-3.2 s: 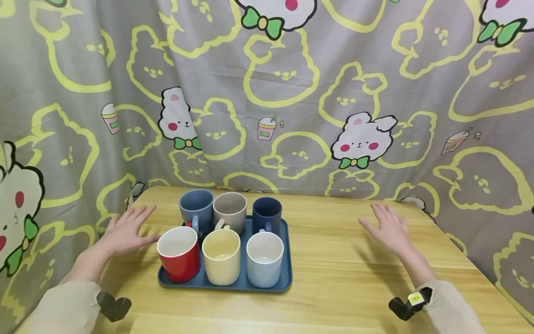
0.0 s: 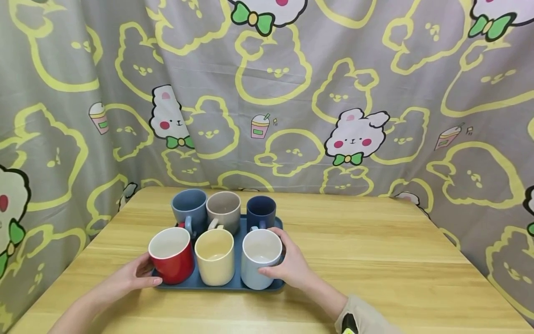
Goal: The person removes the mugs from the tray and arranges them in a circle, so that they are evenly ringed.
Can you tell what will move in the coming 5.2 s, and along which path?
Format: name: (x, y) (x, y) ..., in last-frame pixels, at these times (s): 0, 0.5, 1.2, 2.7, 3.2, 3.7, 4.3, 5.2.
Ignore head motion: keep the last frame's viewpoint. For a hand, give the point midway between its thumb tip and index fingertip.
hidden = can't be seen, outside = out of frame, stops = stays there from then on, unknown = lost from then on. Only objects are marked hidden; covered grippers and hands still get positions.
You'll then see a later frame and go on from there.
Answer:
light blue mug: (261, 259) (279, 259) (344, 238) (354, 218) stops
right hand: (262, 251) (283, 252) (350, 233) (363, 213) (370, 212) (363, 198) (282, 216) (223, 249)

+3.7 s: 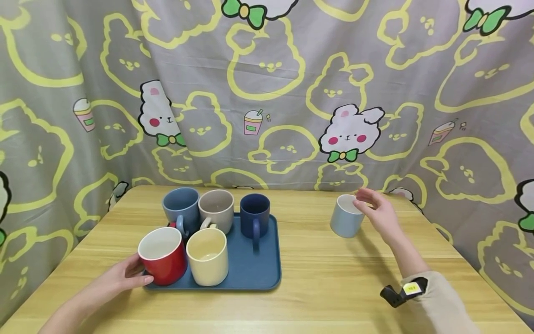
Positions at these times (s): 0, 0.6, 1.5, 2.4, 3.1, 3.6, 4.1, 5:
pale yellow mug: (208, 256) (208, 256) (207, 258) (207, 257) (209, 257) (225, 269) (271, 267) (318, 242)
right hand: (357, 196) (276, 215) (215, 249) (208, 251) (210, 250) (229, 262) (275, 260) (323, 235)

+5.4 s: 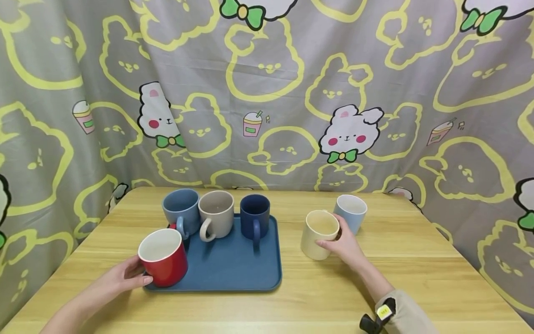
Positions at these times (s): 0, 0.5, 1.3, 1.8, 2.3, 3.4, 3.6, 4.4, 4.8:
pale yellow mug: (320, 235) (323, 228) (325, 224) stops
right hand: (325, 229) (332, 226) (334, 225) (342, 223) (319, 215) (180, 250) (171, 251) (163, 253) (161, 255)

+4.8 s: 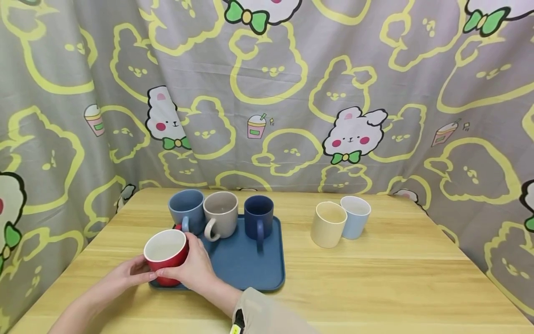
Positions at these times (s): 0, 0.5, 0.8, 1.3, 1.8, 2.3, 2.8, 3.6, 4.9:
red mug with white interior: (167, 257) (166, 257) (166, 257) (167, 258) (171, 256) (209, 245) (263, 241) (354, 236) (391, 239)
right hand: (167, 253) (164, 255) (165, 255) (166, 254) (170, 253) (208, 242) (264, 237) (359, 234) (401, 234)

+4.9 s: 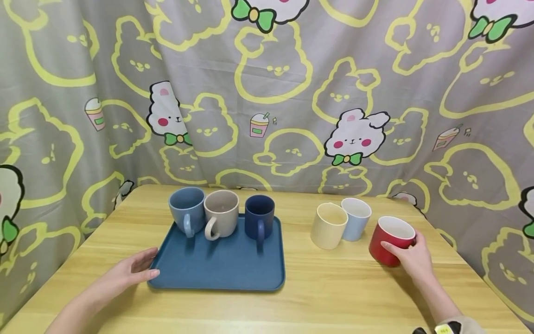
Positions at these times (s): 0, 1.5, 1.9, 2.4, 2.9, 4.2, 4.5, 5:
red mug with white interior: (391, 241) (383, 236) stops
right hand: (401, 237) (390, 233) (394, 233) (407, 218) (347, 204) (258, 234) (262, 236) (270, 239)

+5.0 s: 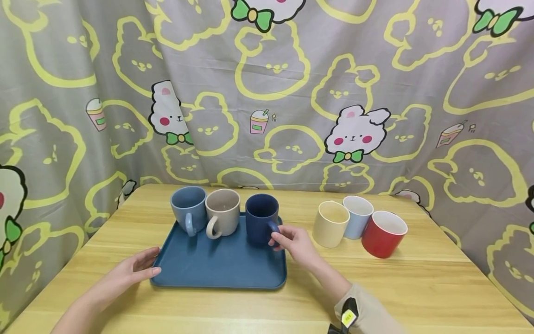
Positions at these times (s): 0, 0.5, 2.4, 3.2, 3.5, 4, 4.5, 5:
navy blue mug: (262, 220) (288, 229) (337, 250) stops
right hand: (271, 237) (300, 254) (335, 276) (334, 271) (346, 257) (308, 223) (242, 220) (211, 231)

